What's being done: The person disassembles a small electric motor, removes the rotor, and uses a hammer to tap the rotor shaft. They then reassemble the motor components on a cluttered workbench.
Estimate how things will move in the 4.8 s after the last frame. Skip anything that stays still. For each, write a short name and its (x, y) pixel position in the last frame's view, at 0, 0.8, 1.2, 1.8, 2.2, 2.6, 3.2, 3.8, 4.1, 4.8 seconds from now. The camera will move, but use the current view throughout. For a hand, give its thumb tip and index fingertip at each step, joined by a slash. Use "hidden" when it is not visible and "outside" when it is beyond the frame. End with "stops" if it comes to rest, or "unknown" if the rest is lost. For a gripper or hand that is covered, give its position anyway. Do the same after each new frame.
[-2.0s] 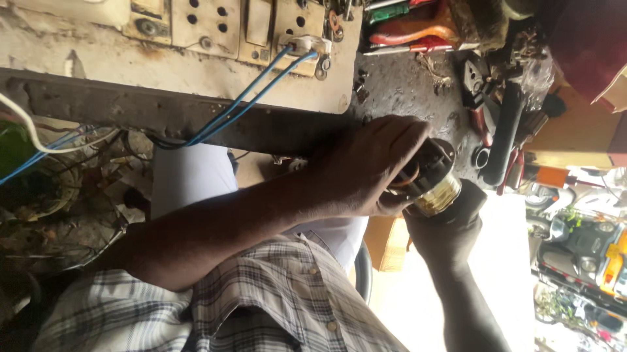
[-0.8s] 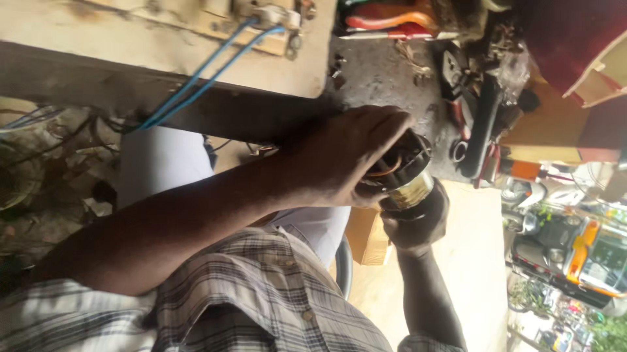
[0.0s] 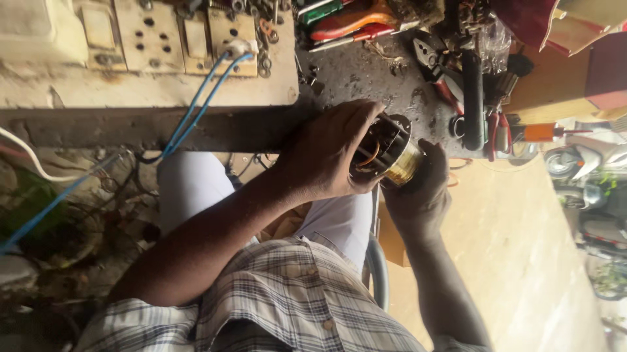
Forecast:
motor stator housing with metal bracket: (388, 152) (391, 158) (389, 152) (393, 155) (380, 150) (379, 155) (377, 158) (368, 156) (360, 157) (375, 177)
yellow and copper rotor with shaft: hidden hidden hidden hidden hidden (396, 162) (406, 168) (384, 163) (403, 172) (409, 189)
left hand: (390, 176)/(395, 85) (372, 188)/(382, 106) (380, 181)/(379, 93) (376, 183)/(376, 99) (381, 178)/(385, 94) (371, 183)/(410, 127) (354, 174)/(391, 123) (350, 181)/(393, 127) (349, 178)/(381, 132) (378, 165)/(394, 148)
right hand: (376, 169)/(433, 145) (386, 199)/(394, 165) (381, 182)/(424, 146) (395, 197)/(412, 155) (384, 193)/(383, 148) (369, 191)/(379, 146) (385, 201)/(394, 133) (416, 217)/(432, 157) (416, 208)/(453, 139) (387, 214)/(389, 166)

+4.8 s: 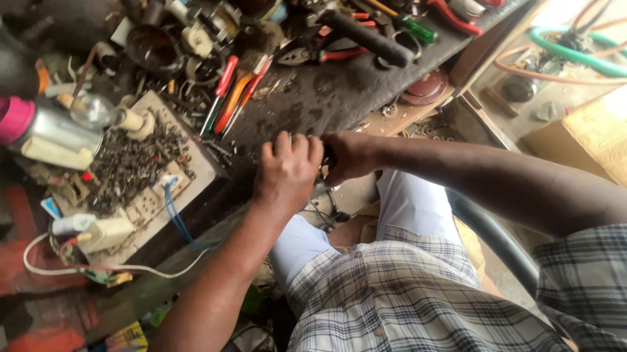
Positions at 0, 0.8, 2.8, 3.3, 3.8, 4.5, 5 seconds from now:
motor stator housing with metal bracket: (315, 166) (303, 166) (308, 165) hidden hidden (293, 118) (294, 115)
yellow and copper rotor with shaft: (328, 158) (323, 154) (332, 165) (345, 151) (380, 163) (384, 170) (378, 173)
left hand: (310, 156)/(310, 136) (314, 172)/(306, 131) (307, 162)/(307, 136) unknown
right hand: (310, 194)/(298, 157) (298, 178)/(303, 150) (335, 186)/(328, 151) (365, 177)/(362, 146) (400, 195)/(412, 154) (401, 198)/(405, 166) (393, 206)/(404, 167)

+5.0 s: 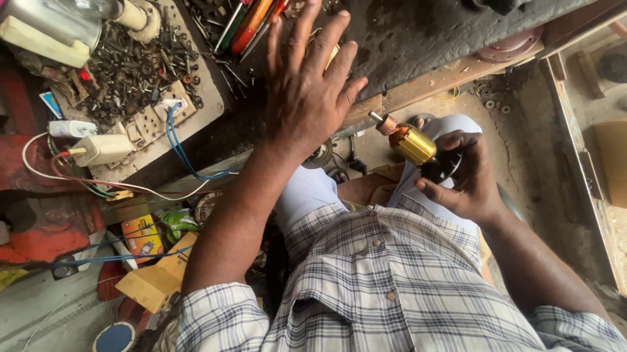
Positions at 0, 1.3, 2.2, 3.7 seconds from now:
motor stator housing with metal bracket: (328, 51) (303, 76) (303, 76) (283, 85)
yellow and copper rotor with shaft: (413, 145) (410, 194) (296, 154) (301, 220)
black switch panel with red knob: (319, 154) hidden hidden (244, 186)
left hand: (367, 79)/(348, 49) (349, 188)/(343, 174) (307, 190)/(319, 155) (301, 248)/(312, 226)
right hand: (418, 186)/(447, 146) (420, 219)/(451, 198) (321, 212)/(322, 174) (269, 121)/(224, 76)

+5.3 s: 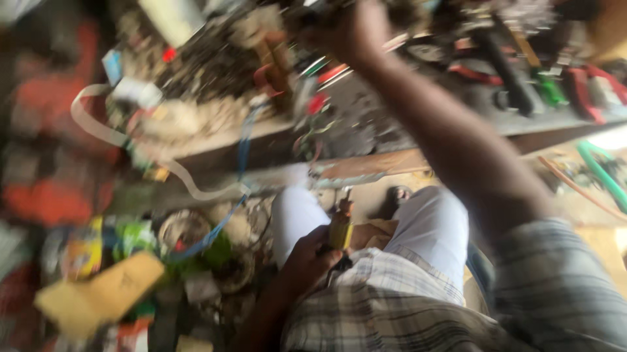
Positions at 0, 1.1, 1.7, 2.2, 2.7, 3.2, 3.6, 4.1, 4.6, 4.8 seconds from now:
yellow and copper rotor with shaft: (340, 230) (391, 146) (391, 131) (387, 134) (389, 133) (394, 135) (398, 135) (412, 135) (411, 132) (409, 137)
hammer with black handle: (505, 68) (498, 52) (498, 66) (469, 112) (539, 53) (534, 41) (558, 91) stops
flat dark metal file: hidden hidden hidden hidden hidden hidden hidden (546, 54) (483, 209) (490, 198)
left hand: (340, 253)/(346, 238) (377, 158)/(387, 128) (377, 141)/(385, 113) (377, 142)/(383, 117) (378, 141)/(384, 116) (386, 147)/(390, 115) (390, 148)/(392, 116) (398, 145)/(405, 117) (408, 148)/(412, 113) (405, 157)/(405, 128)
right hand: (278, 29)/outside (485, 69)/(519, 32) (500, 97)/(519, 79) (479, 144)/(494, 117) (540, 87)/(555, 66) (491, 90)/(493, 64) (493, 64)/(480, 47) (574, 77)/(575, 67) (482, 192)/(475, 188) (487, 198)/(486, 179)

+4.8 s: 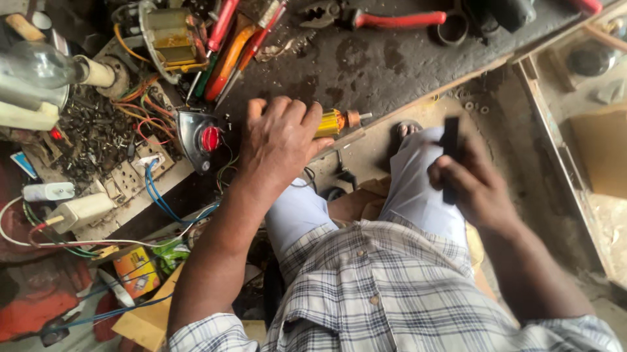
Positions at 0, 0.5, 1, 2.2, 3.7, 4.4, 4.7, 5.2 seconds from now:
yellow and copper rotor with shaft: (327, 122) (335, 121) (337, 117) (339, 117) (336, 117) stops
flat dark metal file: (451, 158) (422, 158) (383, 127) (375, 110) (378, 121) (364, 99) (363, 98) (369, 110)
left hand: (331, 145)/(315, 115) (351, 139)/(321, 109) (349, 141)/(324, 106) (350, 141)/(325, 103) (345, 141)/(319, 102) stops
right hand: (445, 161)/(444, 133) (425, 178)/(427, 138) (389, 147)/(388, 116) (383, 142)/(385, 104) (384, 143)/(382, 107) (374, 137)/(376, 98) stops

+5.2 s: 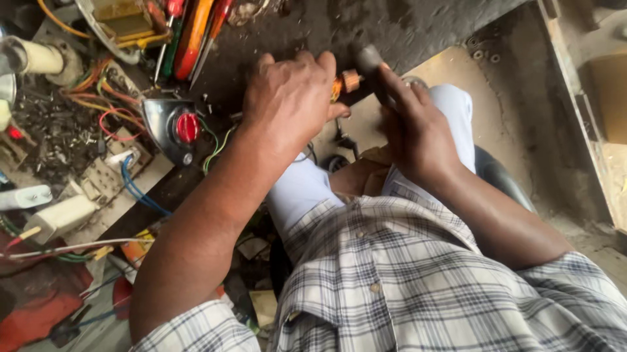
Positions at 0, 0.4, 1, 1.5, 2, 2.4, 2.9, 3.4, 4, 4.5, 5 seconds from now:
yellow and copper rotor with shaft: (335, 88) (332, 83) (332, 89) (335, 90) (338, 89) (337, 92) (333, 93) (334, 95) (336, 95) (339, 103) (336, 101)
flat dark metal file: (378, 78) (385, 79) (416, 110) (378, 82) (379, 70) (379, 73) (386, 95) (377, 81) (373, 71) (395, 91) (392, 107)
left hand: (346, 112)/(314, 72) (344, 108)/(310, 69) (343, 112)/(310, 75) (348, 113)/(314, 76) (348, 111)/(317, 75) (346, 114)/(314, 75) (344, 118)/(312, 81) (344, 120)/(313, 82) (346, 121)/(314, 81) (347, 125)/(315, 90) (346, 121)/(315, 87)
right hand: (385, 111)/(386, 66) (401, 109)/(402, 67) (425, 140)/(428, 106) (389, 113)/(389, 77) (390, 108)/(392, 68) (393, 114)/(395, 76) (390, 118)/(393, 78) (382, 118)/(386, 80) (380, 112)/(385, 70) (408, 120)/(417, 82) (399, 136)/(406, 104)

